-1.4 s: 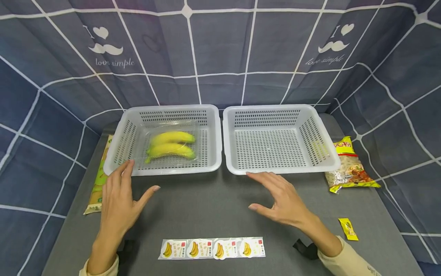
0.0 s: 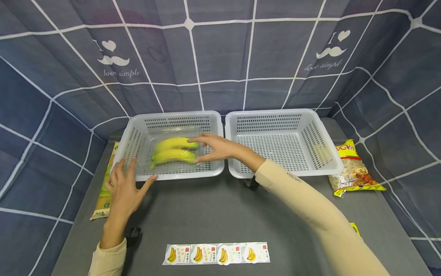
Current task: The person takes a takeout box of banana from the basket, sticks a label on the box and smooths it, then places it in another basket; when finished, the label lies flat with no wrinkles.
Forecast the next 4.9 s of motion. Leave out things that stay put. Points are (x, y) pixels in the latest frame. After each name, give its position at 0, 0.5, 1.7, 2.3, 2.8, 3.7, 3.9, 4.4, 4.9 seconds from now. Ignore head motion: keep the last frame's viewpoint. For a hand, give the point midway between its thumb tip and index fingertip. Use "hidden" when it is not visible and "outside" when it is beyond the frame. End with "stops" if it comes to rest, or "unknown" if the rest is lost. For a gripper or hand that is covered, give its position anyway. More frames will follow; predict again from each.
clear plastic box of bananas: (174, 151) (173, 150) (171, 148) (177, 146) (184, 144) (193, 148) (197, 151) (208, 172) (210, 200)
left hand: (141, 167) (134, 167) stops
right hand: (189, 151) (183, 143) (183, 143) (188, 135) (200, 131) (217, 136) (223, 140) (237, 159) (243, 188)

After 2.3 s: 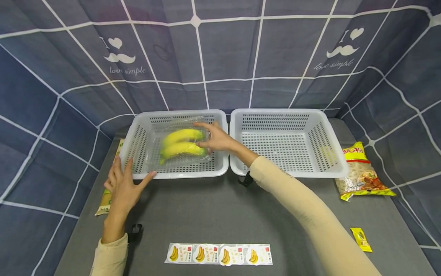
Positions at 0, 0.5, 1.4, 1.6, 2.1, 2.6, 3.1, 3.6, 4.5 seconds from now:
clear plastic box of bananas: (181, 145) (188, 143) (197, 147) (202, 151) (212, 172) (213, 201) (221, 208) stops
right hand: (192, 134) (205, 131) (222, 136) (228, 140) (242, 160) (248, 190) (252, 204) stops

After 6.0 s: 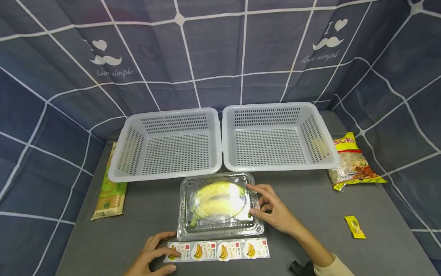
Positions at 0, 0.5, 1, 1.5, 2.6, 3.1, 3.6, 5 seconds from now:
white strip of banana stickers: (216, 250) (216, 250) (212, 246) (210, 249) (213, 233) (235, 208) (233, 196) (225, 194)
white banana sticker label: (203, 251) (203, 251) (201, 249) (198, 250) (207, 227) (231, 198) (227, 184) (222, 184)
left hand: (175, 262) (176, 268) (173, 267) (171, 260) (188, 210) (190, 187) (209, 197) (216, 194)
right hand: (248, 200) (248, 199) (248, 201) (249, 203) (224, 239) (230, 188) (228, 173) (224, 177)

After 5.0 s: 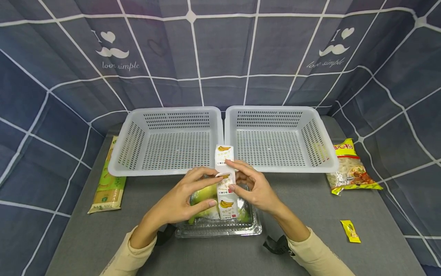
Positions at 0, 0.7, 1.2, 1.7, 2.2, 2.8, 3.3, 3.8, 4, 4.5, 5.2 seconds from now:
white strip of banana stickers: (227, 193) (239, 203) (228, 247) (227, 247) (223, 239) (223, 237) (219, 241) (218, 245) (215, 259) stops
white banana sticker label: (225, 182) (207, 182) (203, 183) (202, 184) (199, 185) (198, 186) (198, 187) (202, 203) (197, 209) (212, 200) (216, 199)
left hand: (217, 193) (195, 194) (189, 193) (189, 193) (186, 194) (184, 195) (184, 195) (189, 209) (184, 215) (200, 199) (208, 198)
right hand: (226, 176) (233, 192) (235, 255) (231, 254) (229, 247) (232, 231) (229, 253) (236, 227) (241, 209) (234, 207) (224, 215)

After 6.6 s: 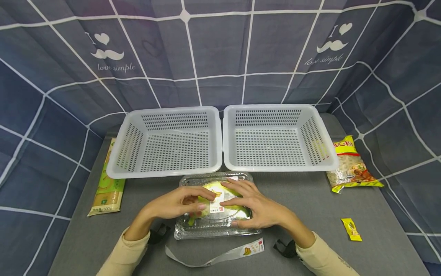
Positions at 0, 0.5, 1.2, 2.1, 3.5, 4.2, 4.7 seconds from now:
clear plastic box of bananas: (217, 205) (217, 205) (218, 205) (216, 208) (221, 187) (237, 165) (255, 145)
white banana sticker label: (216, 202) (217, 201) (216, 201) (216, 205) (221, 184) (238, 161) (256, 140)
left hand: (207, 205) (175, 193) (181, 198) (181, 200) (182, 175) (202, 150) (222, 129)
right hand: (224, 216) (252, 190) (312, 154) stops

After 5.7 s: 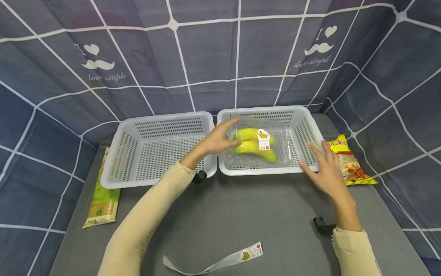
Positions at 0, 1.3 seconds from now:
left hand: (239, 130) (239, 152)

